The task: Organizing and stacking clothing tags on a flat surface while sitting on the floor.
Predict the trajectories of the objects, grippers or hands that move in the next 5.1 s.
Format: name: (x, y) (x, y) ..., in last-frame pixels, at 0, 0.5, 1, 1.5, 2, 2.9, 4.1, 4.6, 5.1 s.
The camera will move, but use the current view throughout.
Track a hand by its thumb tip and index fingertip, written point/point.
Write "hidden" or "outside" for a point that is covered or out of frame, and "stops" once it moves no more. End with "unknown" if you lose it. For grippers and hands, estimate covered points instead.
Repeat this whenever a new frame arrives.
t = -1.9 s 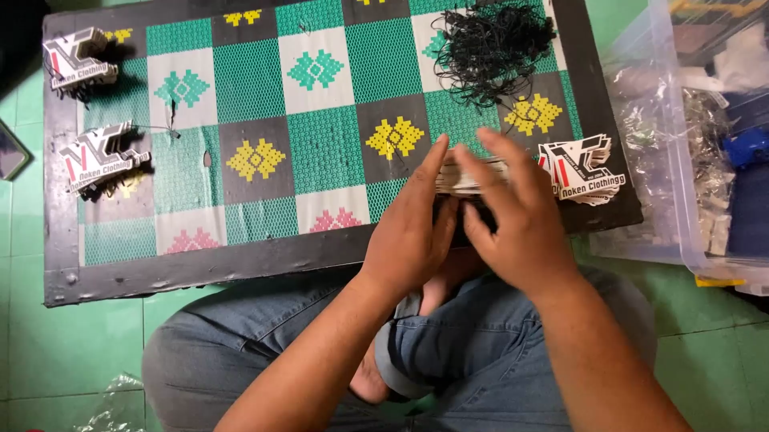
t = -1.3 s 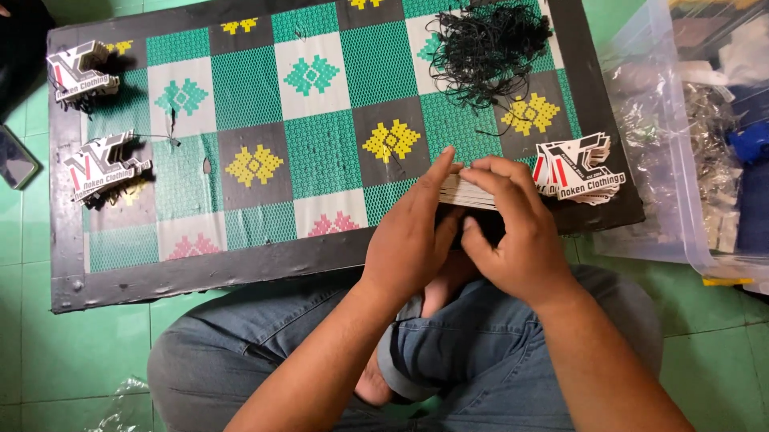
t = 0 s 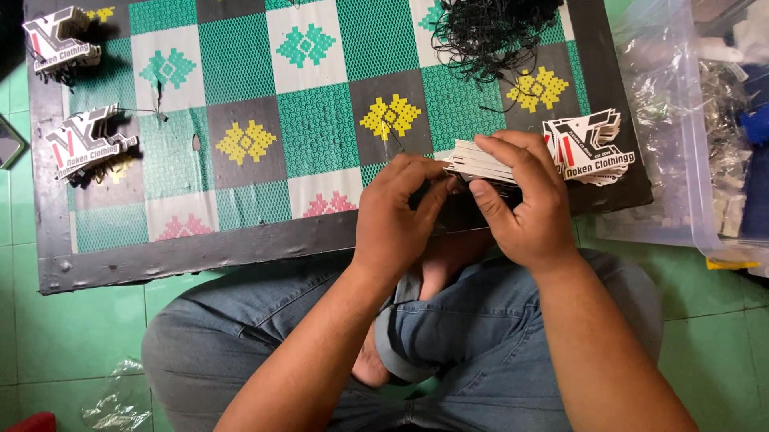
stack of clothing tags: (483, 164) (481, 163) (484, 161) (479, 163) (475, 162) (475, 160) (456, 155) (451, 162) (450, 163)
Noken Clothing logo tag: hidden hidden (457, 175) (454, 177) (309, 153) (239, 133) (243, 133) hidden hidden
Noken Clothing logo tag: hidden hidden hidden hidden hidden hidden (451, 180) (235, 133) (240, 125)
left hand: (451, 180)/(449, 172) (437, 177)/(431, 173) (434, 176)/(436, 169) (435, 183)/(433, 172) (293, 155)/(278, 120) (269, 137)/(257, 114) (431, 179)/(418, 165) (214, 139)/(212, 110) (224, 126)/(218, 102)
right hand: (477, 177)/(480, 137) (487, 173)/(481, 136) (495, 171)/(496, 135) (478, 177)/(489, 140) (477, 169)/(482, 136) (475, 168)/(483, 132) (449, 172)/(446, 135) (449, 165)/(446, 133) (450, 165)/(446, 134)

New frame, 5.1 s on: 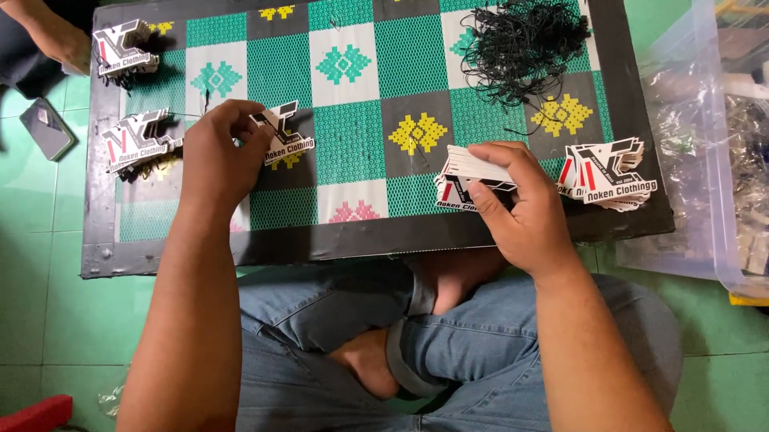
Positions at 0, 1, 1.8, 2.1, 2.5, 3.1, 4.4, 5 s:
Noken Clothing logo tag: (280, 132) (293, 133) (286, 129) (289, 129) (294, 121) (294, 121) hidden hidden
Noken Clothing logo tag: hidden hidden hidden hidden hidden (318, 138) (338, 155) (350, 154)
left hand: (263, 132)/(260, 111) (283, 151)/(290, 115) (271, 123)/(286, 98) (279, 128)/(292, 95) (452, 210)/(436, 175) (302, 139)/(297, 131) (335, 184)/(325, 135) (450, 209)/(438, 153)

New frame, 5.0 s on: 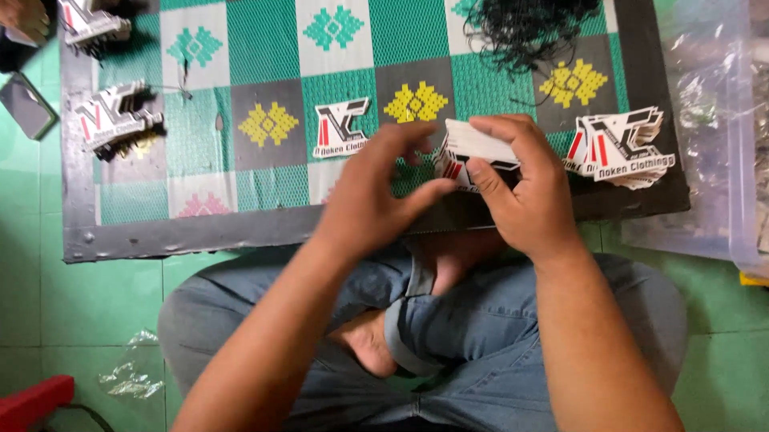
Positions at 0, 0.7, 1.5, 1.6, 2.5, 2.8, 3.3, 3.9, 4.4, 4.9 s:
stack of clothing tags: (478, 154) (476, 151) (445, 142) (443, 141) (440, 149) (440, 145) stops
Noken Clothing logo tag: hidden hidden hidden hidden hidden hidden (429, 157) (330, 122) (335, 117) (335, 117)
left hand: (449, 188)/(435, 127) (449, 164)/(443, 145) (412, 150)/(406, 146) (410, 151)/(404, 150) (318, 120)/(316, 97) (395, 149)/(367, 112) (413, 165)/(413, 152) (307, 120)/(311, 94) (343, 130)/(334, 99) (419, 168)/(408, 152)
right hand: (471, 157)/(475, 118) (471, 158)/(474, 114) (438, 156)/(438, 110) stops

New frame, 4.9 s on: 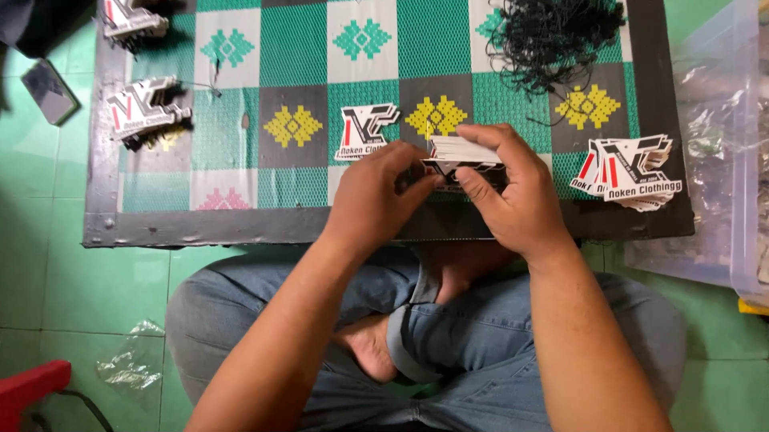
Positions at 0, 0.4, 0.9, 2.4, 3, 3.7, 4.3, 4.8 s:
Noken Clothing logo tag: (457, 170) (407, 148) (364, 129) hidden hidden hidden hidden hidden
Noken Clothing logo tag: hidden hidden hidden hidden hidden (459, 176) (365, 126) (374, 131)
left hand: (438, 179)/(427, 163) (391, 153)/(386, 158) (345, 131)/(329, 154) (341, 127)/(343, 132) (344, 130)/(333, 122) (429, 180)/(430, 165) (342, 117)/(344, 121) (353, 125)/(336, 136)

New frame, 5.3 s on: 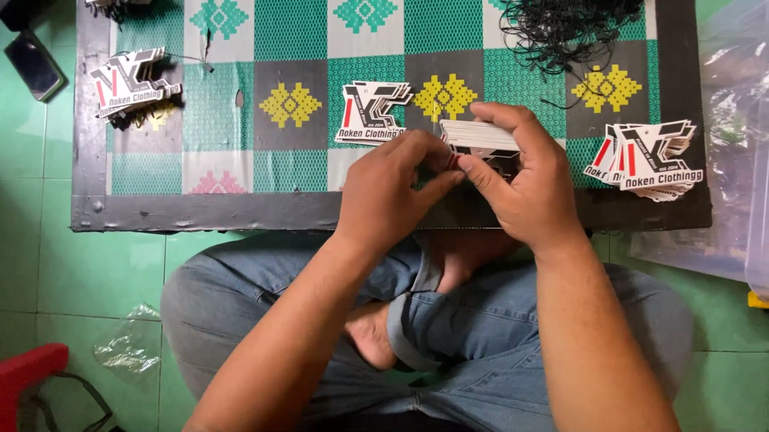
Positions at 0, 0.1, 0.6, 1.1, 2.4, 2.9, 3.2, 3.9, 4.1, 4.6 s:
Noken Clothing logo tag: hidden hidden (464, 157) (373, 111) stops
left hand: (457, 176)/(439, 163) (457, 172)/(439, 161) (438, 162)/(428, 159) (352, 112)/(348, 121) (438, 165)/(428, 161) (435, 169)/(424, 163) (431, 163)/(430, 149) (429, 164)/(437, 155) stops

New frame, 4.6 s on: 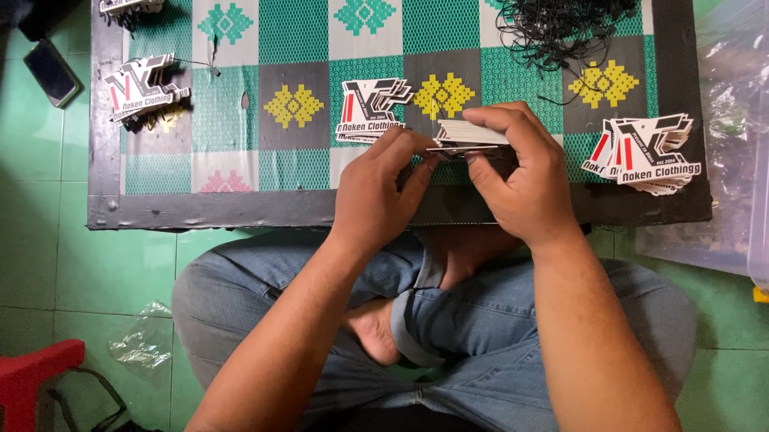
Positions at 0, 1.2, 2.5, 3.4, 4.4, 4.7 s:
Noken Clothing logo tag: (464, 151) (376, 109) (373, 109) hidden hidden hidden
left hand: (428, 160)/(435, 150) (344, 98)/(332, 79) (440, 156)/(444, 147) (341, 76)/(341, 73) (452, 174)/(441, 143) (444, 163)/(431, 155)

